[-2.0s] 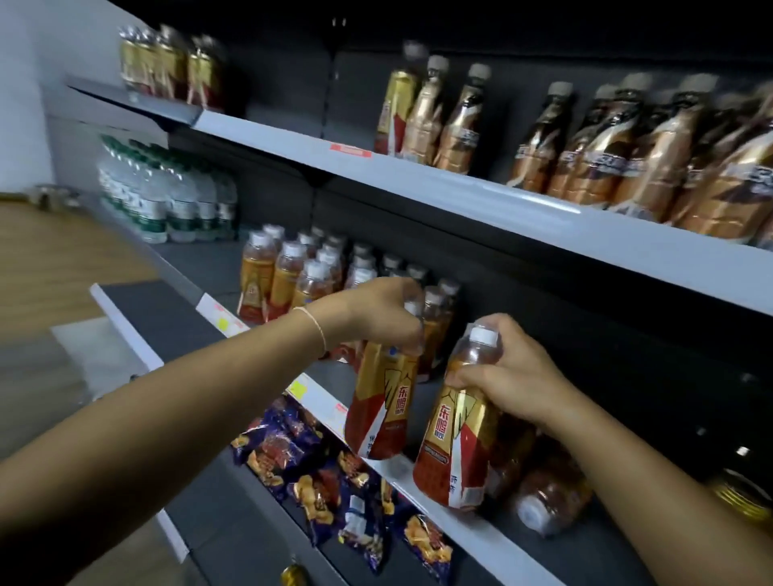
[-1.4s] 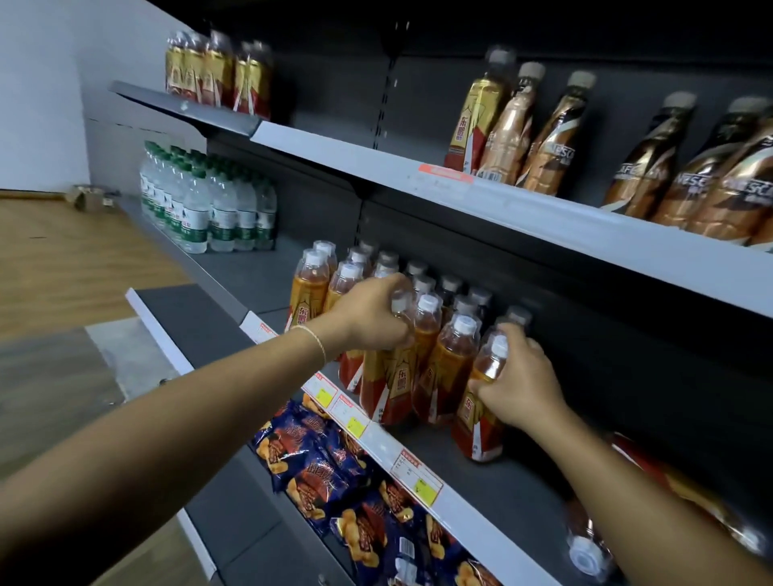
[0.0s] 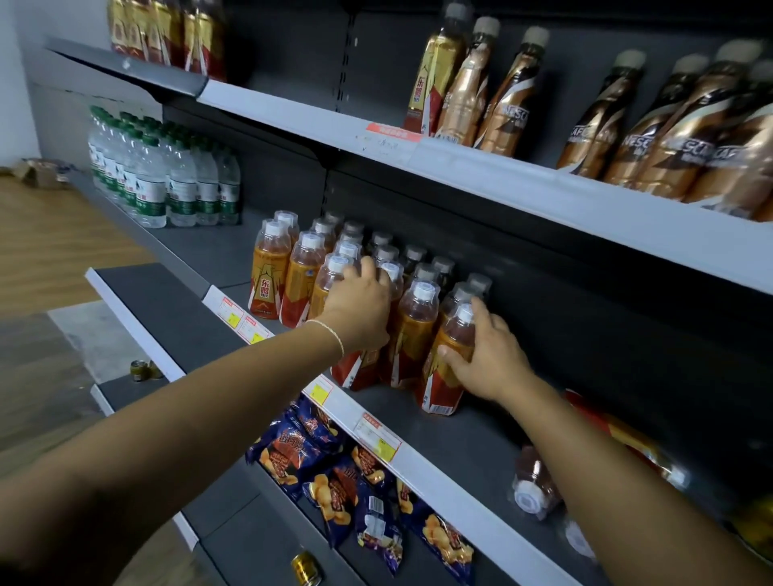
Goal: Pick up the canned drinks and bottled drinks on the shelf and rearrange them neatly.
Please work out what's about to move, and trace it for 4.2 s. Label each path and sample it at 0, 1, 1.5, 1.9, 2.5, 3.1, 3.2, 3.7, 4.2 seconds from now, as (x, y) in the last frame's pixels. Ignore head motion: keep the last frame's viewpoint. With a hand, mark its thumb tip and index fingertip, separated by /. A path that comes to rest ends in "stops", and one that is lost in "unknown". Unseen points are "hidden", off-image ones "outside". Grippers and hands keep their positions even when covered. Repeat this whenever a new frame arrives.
orange energy drink bottle: (360, 348) hidden hidden hidden hidden (359, 328) stops
orange energy drink bottle: hidden outside outside outside outside outside outside (532, 467) (412, 370)
orange energy drink bottle: hidden outside outside outside outside outside outside (648, 514) (509, 391)
left hand: (376, 325)/(376, 279) outside outside outside outside outside outside (568, 411)/(552, 347) (435, 335)/(442, 292)
right hand: (441, 345)/(475, 293) outside outside outside outside outside outside (624, 441)/(651, 382) (496, 356)/(531, 318)

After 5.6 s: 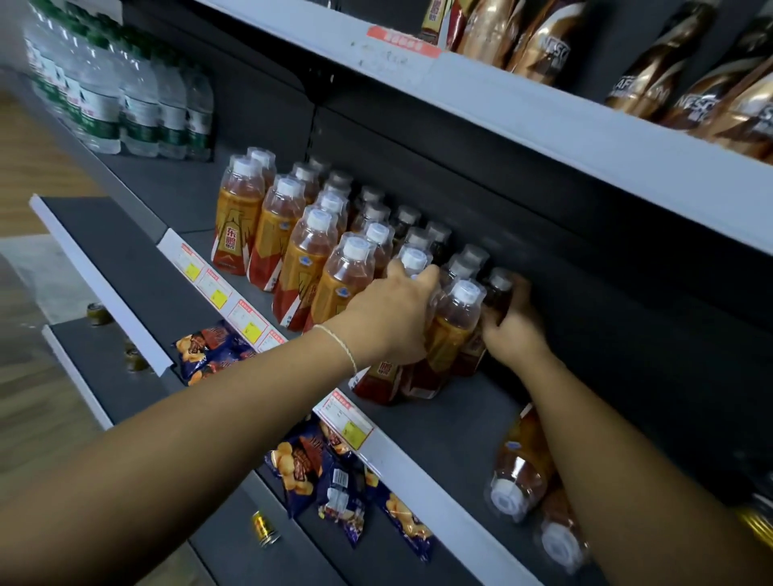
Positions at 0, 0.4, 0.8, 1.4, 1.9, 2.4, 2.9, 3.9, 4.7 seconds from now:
orange energy drink bottle: (483, 321) (500, 303) stops
orange energy drink bottle: outside outside outside outside outside outside outside (565, 443) (504, 370)
orange energy drink bottle: outside outside outside outside outside outside outside (630, 464) (543, 351)
left hand: (409, 335)/(428, 282) (434, 337)/(447, 273) (704, 462)/(683, 418) outside outside outside outside (652, 414)/(625, 328) (535, 358)/(537, 330)
right hand: (475, 307)/(503, 275) (531, 373)/(549, 315) outside outside outside outside outside (660, 431)/(656, 402) (547, 331)/(560, 316)

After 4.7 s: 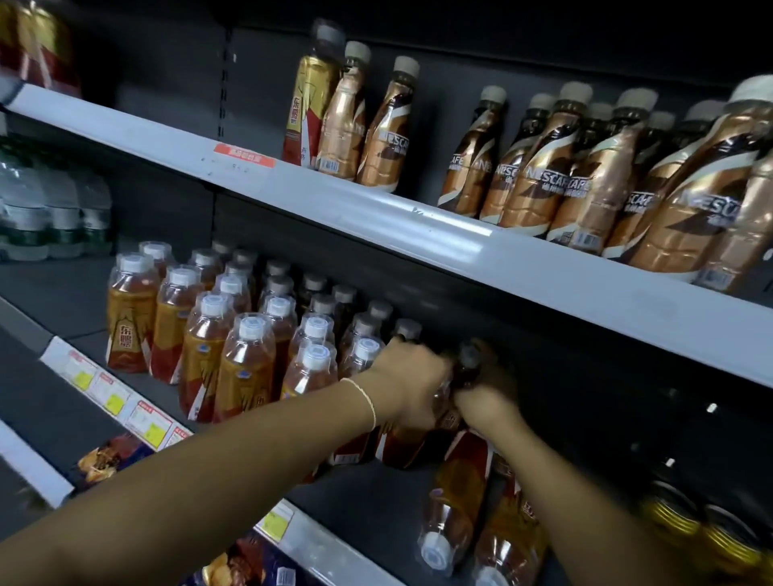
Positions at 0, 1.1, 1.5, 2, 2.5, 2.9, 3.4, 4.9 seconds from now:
orange energy drink bottle: (411, 420) (401, 413) (405, 415) (413, 404) stops
orange energy drink bottle: (457, 389) (443, 379) (441, 385) stops
orange energy drink bottle: outside outside outside outside outside outside outside (501, 566)
left hand: (438, 402)/(436, 374) (418, 398)/(422, 335) (412, 406)/(412, 358) (660, 481)/(653, 451) outside outside outside outside/(474, 550)
right hand: (454, 370)/(464, 353) (444, 375)/(452, 338) (464, 381)/(473, 333) (723, 513)/(712, 496) outside outside outside (492, 512)/(509, 412)

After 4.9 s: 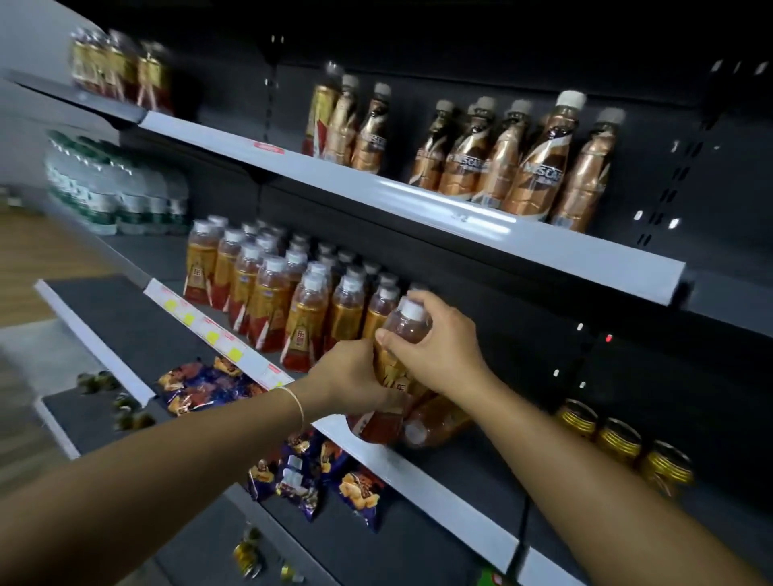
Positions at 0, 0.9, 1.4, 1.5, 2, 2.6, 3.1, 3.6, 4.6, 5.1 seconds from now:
orange energy drink bottle: (393, 372) (350, 343) (344, 343) (343, 341) stops
orange energy drink bottle: (475, 380) (475, 380) (475, 380) (475, 380) (475, 380) (475, 380) (474, 379) (478, 360) (445, 337) (443, 337)
orange energy drink bottle: (411, 390) (411, 390) (411, 390) (411, 390) (411, 390) (402, 413) (403, 419) (401, 411) (400, 402) (402, 387)
left hand: (409, 399)/(382, 369) (362, 362)/(337, 337) (360, 363)/(326, 363) (357, 368)/(322, 372) (396, 369)/(386, 372) (462, 368)/(462, 356) (457, 374)/(458, 365) (459, 376)/(458, 351) (440, 364)/(423, 358) (425, 388)/(410, 371)
right hand: (381, 330)/(406, 290) (393, 349)/(407, 332) (400, 357)/(410, 337) (405, 360)/(412, 340) (466, 377)/(466, 367) (514, 407)/(521, 390) (495, 414)/(506, 400) (495, 365)/(507, 348) (438, 333)/(468, 305) (444, 339)/(472, 325)

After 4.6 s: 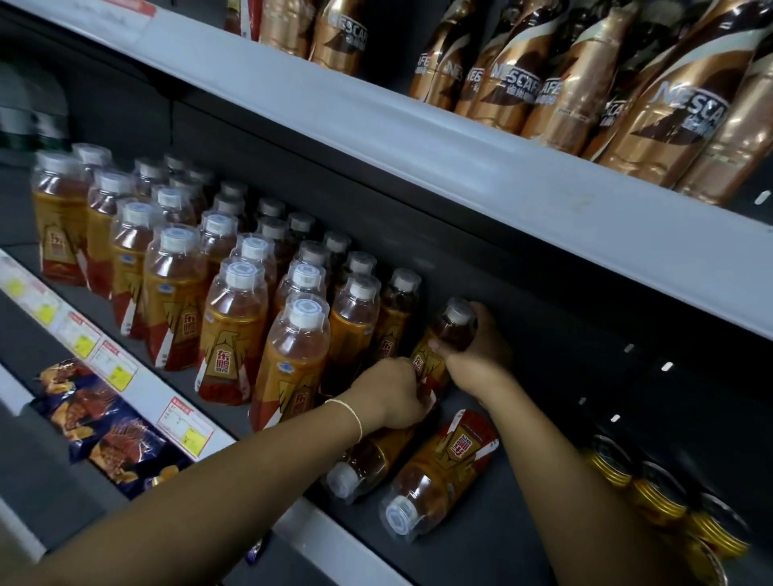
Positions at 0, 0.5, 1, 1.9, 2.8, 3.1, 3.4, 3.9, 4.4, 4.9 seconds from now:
orange energy drink bottle: (377, 449) (381, 437) (391, 426) (405, 363) (413, 352) stops
orange energy drink bottle: (442, 471) (442, 471) (442, 471) (442, 471) (445, 472) (453, 464) (457, 450) (406, 436) (380, 415) (374, 405)
left hand: (434, 391)/(407, 376) (414, 435)/(391, 401) (420, 421)/(396, 416) (375, 377)/(386, 387) (451, 486)/(414, 464) (452, 514)/(428, 469) (468, 463)/(429, 454) (466, 392)/(415, 371) (428, 377)/(424, 331) (412, 374)/(418, 311)
right hand: (430, 342)/(470, 302) (438, 352)/(474, 329) (434, 432)/(417, 394) (382, 386)/(413, 359) (452, 382)/(456, 379) (500, 461)/(476, 424) (457, 494)/(471, 421) (378, 471)/(411, 422) (343, 451)/(389, 404) (357, 438)/(375, 414)

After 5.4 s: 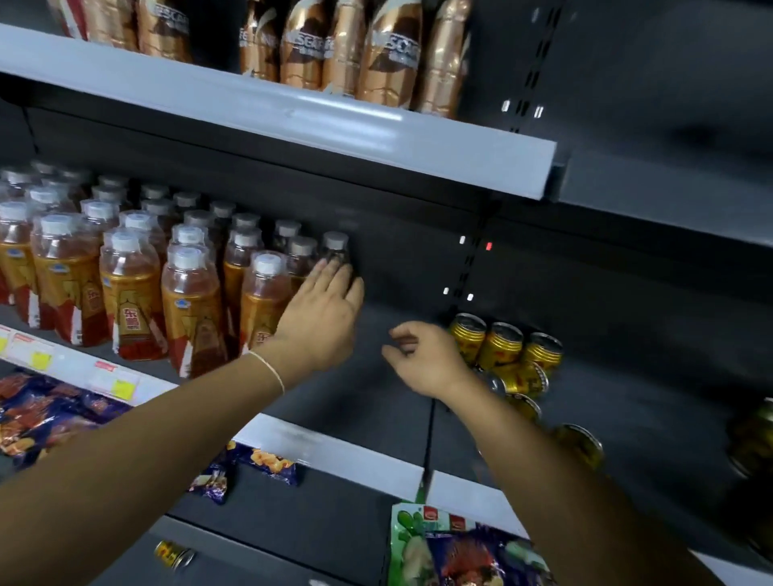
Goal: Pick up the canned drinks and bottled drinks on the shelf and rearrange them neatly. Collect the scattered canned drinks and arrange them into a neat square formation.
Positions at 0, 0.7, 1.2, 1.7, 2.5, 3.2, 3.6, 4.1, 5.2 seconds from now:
gold Red Bull can: (517, 381) (519, 380) (518, 378) (541, 382) stops
gold Red Bull can: (522, 411) (522, 411) (522, 411) (522, 411) (512, 433) (513, 419) (521, 420) (537, 411) (537, 411)
gold Red Bull can: (576, 448) (576, 448) (576, 448) (576, 448) (576, 448) (576, 448) (576, 448) (586, 480) (627, 461)
left hand: (350, 324)/(354, 275) (514, 373)/(492, 383) (515, 374)/(500, 348) (559, 369)/(544, 330) (522, 427)/(518, 389) (515, 373)/(492, 396) (528, 370)/(509, 396) (593, 449)/(543, 447) (675, 466)/(628, 419)
right hand: (382, 348)/(389, 335) (542, 383)/(536, 364) (543, 383)/(542, 367) (551, 381)/(557, 365) (577, 366)/(584, 355) (539, 413)/(522, 399) (556, 411)/(541, 389) (586, 425)/(573, 407) (637, 503)/(635, 441)

